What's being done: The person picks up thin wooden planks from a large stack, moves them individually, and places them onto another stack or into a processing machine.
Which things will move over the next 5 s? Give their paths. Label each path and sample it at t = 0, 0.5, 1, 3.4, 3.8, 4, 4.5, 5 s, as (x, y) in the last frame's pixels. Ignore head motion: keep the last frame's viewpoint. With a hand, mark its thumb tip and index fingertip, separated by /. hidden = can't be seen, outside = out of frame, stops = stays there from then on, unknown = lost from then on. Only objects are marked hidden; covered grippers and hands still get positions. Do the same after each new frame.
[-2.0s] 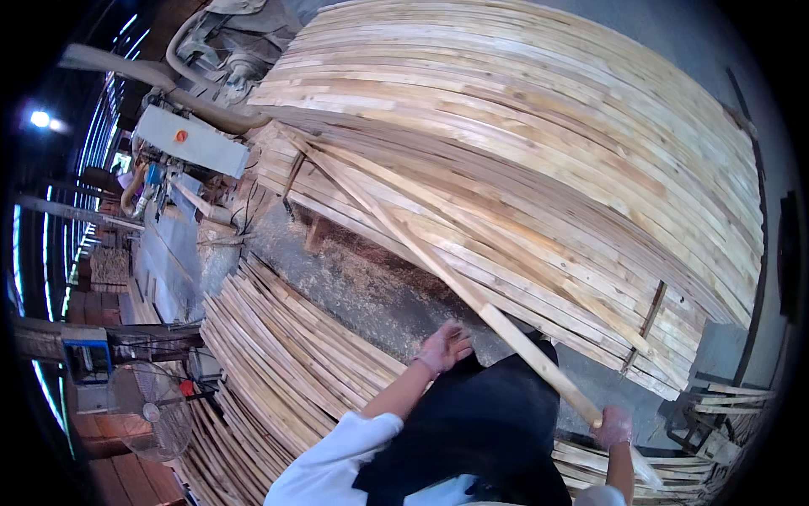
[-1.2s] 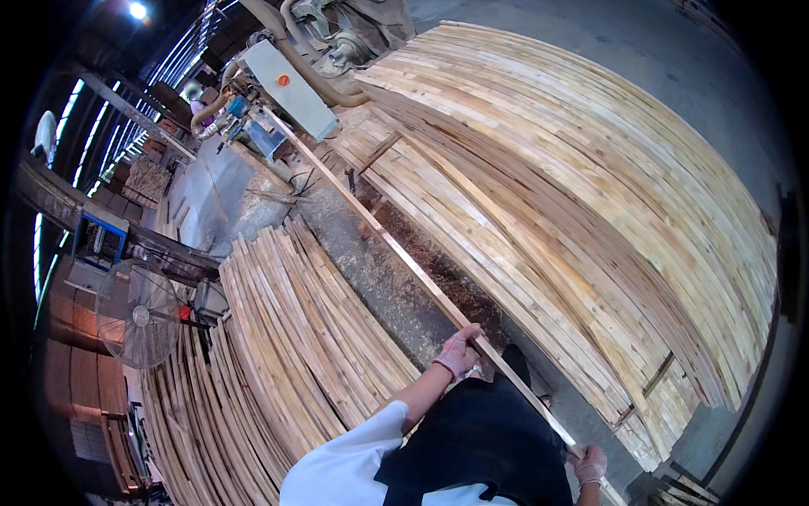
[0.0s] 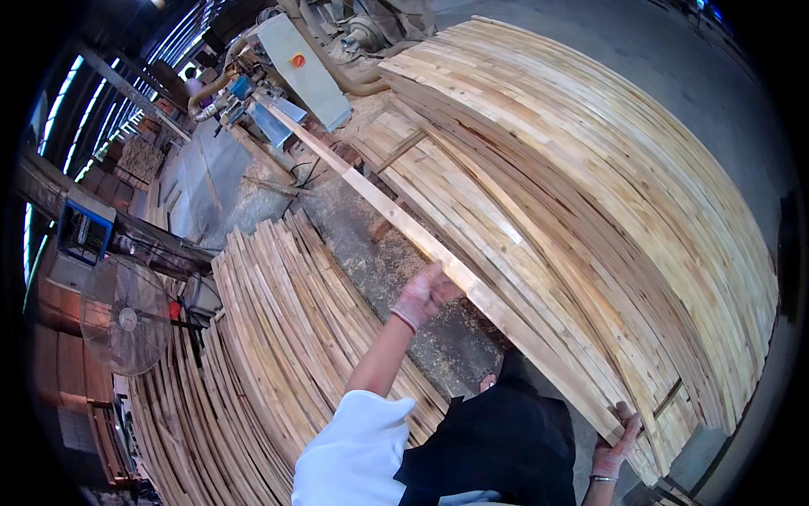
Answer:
thin wooden plank: (411, 230) (434, 240) (394, 181) hidden hidden hidden hidden hidden
thin wooden plank: (527, 233) (527, 233) (527, 233) (462, 304) (434, 259) (417, 226) (465, 243) (441, 181)
left hand: (447, 265)/(459, 266) (533, 352)/(532, 365) (407, 246)/(424, 257) (558, 396)/(557, 396) (462, 279)/(465, 280) (472, 277)/(493, 278) (506, 327)/(511, 333) (468, 328)/(479, 338)
right hand: (639, 417)/(623, 406) (547, 342)/(533, 339) (600, 375)/(594, 381) (662, 473)/(669, 475) (659, 443)/(649, 436) (617, 386)/(612, 389) (568, 348)/(550, 349) (613, 398)/(609, 407)

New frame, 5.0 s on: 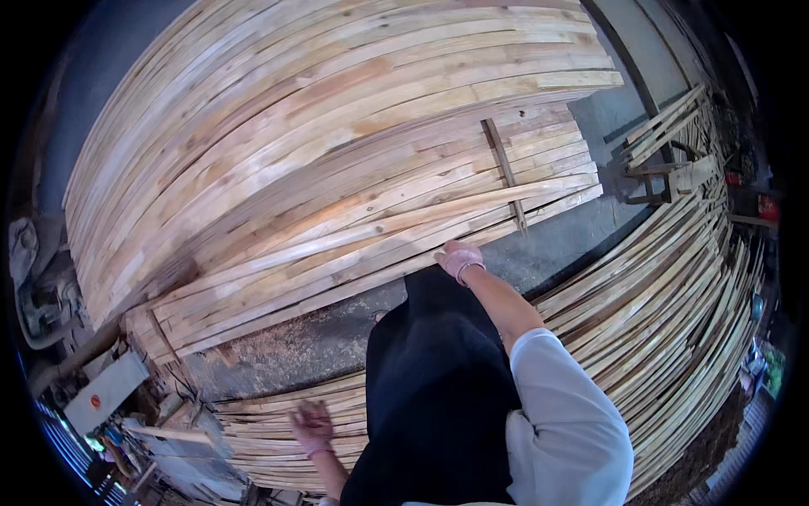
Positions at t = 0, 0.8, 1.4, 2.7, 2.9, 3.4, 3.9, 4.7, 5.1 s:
thin wooden plank: (360, 233) (301, 298) (264, 358) (261, 398) (247, 405) (212, 401) (201, 400) (164, 417) (147, 416)
left hand: (285, 413)/(296, 405) (338, 362)/(352, 353) (326, 371)/(329, 364) (324, 407)/(329, 389) (285, 423)/(286, 401) (217, 419)/(220, 409) (273, 410)/(282, 401) (203, 424)/(199, 414) (294, 448)/(296, 447)
right hand: (437, 255)/(449, 255) (499, 286)/(499, 270) (555, 348)/(556, 330) (609, 249)/(618, 237) (594, 269)/(567, 273) (410, 357)/(398, 350) (278, 399)/(273, 380) (203, 438)/(194, 440) (178, 443)/(168, 441)

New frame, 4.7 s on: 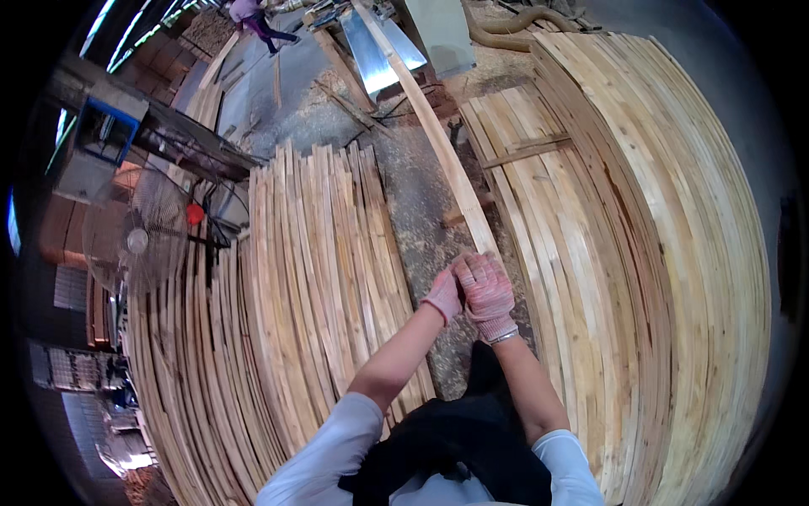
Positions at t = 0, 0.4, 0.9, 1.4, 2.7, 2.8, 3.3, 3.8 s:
thin wooden plank: (430, 126) (398, 68) (365, 28) (345, 8) hidden hidden hidden hidden
left hand: (460, 256)/(477, 252) (365, 332)/(368, 336) (330, 200)/(336, 205) (330, 168)/(330, 167) (328, 16)/(324, 17) stops
right hand: (463, 284)/(460, 259) (411, 169)/(414, 143) (379, 90)/(384, 72) (351, 50)/(357, 38) outside outside outside outside

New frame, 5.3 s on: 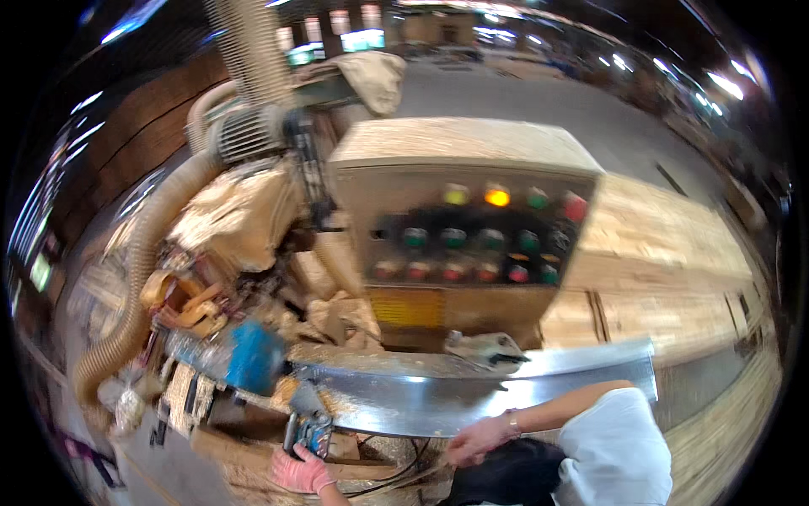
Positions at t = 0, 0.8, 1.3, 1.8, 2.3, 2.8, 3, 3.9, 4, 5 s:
left hand: (295, 446)/(276, 450) (650, 338)/(649, 322) (632, 363)/(619, 355) (720, 357)/(716, 358) (747, 367)/(743, 366) (757, 347)/(754, 347) (750, 324)/(745, 325) (731, 271)/(727, 281) (731, 267)/(729, 276) (740, 296)/(740, 300)
right hand: (450, 459)/(457, 460) (635, 418)/(630, 414) (675, 438)/(672, 447) (719, 372)/(716, 372) (730, 372)/(728, 370) (747, 350)/(744, 350) (755, 341)/(751, 345) (742, 306)/(741, 309) (737, 294)/(736, 298) (742, 318)/(739, 318)

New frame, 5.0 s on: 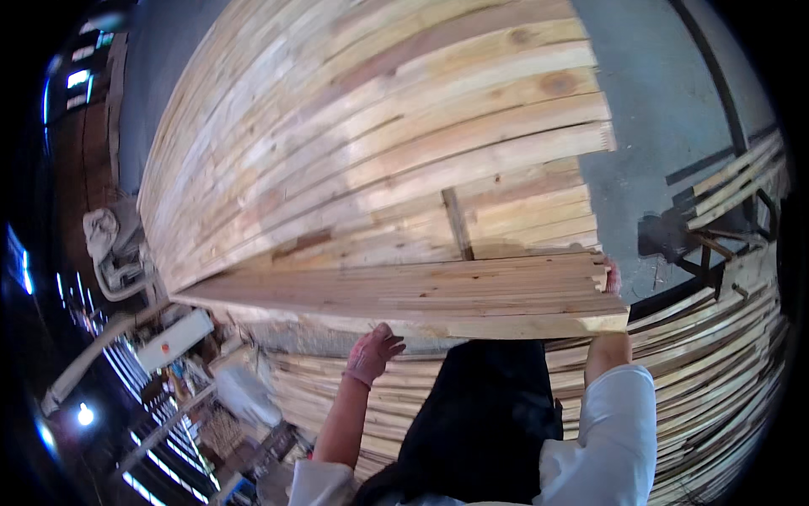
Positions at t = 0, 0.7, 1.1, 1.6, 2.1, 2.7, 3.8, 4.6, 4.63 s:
bundle of wooden planks: (392, 297) (326, 351) (293, 318) (267, 329) stops
thin wooden plank: hidden hidden hidden (214, 479) (231, 484) (218, 503) (218, 408) (191, 416) (191, 416)
thin wooden plank: hidden hidden hidden hidden (258, 313) (258, 313) (258, 313) (281, 305) (281, 306)
left hand: (381, 324)/(387, 327) (397, 323)/(404, 320) (345, 324)/(360, 313) (317, 341)/(326, 343) (318, 378)/(320, 379) (345, 434)/(353, 413) (304, 388)/(293, 382) (305, 357)/(317, 348) (303, 354)/(317, 343)
right hand: (611, 257)/(595, 252) (615, 332)/(617, 298) (625, 325)/(625, 307) (585, 394)/(621, 374) (572, 350)/(591, 334) (366, 448)/(365, 431) (281, 402)/(277, 387) (486, 349)/(486, 337) (488, 357)/(488, 346)

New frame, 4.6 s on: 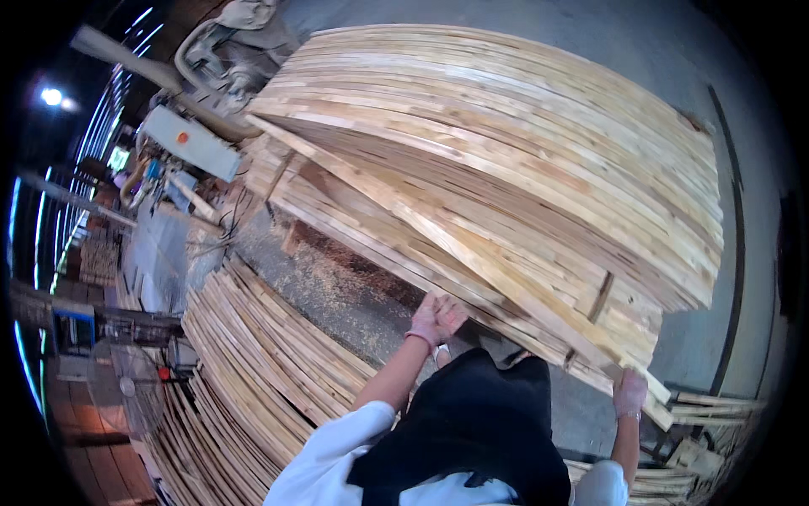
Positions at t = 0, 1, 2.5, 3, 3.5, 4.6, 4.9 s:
thin wooden plank: (440, 237) (330, 290) (243, 261) (245, 242) (220, 206) hidden hidden
thin wooden plank: hidden (419, 226) (419, 226) (419, 226) (441, 235) (313, 275) (318, 286)
left hand: (425, 292)/(444, 296) (349, 306)/(378, 300) (281, 274)/(301, 267) (303, 284)/(316, 288) (366, 293)/(376, 296) (342, 290)/(356, 293) (386, 316)/(406, 316)
right hand: (618, 381)/(624, 372) (548, 395)/(564, 369) (443, 349)/(445, 334) (364, 318)/(377, 300) (601, 346)/(603, 340) (530, 404)/(538, 394) (488, 374)/(495, 351)

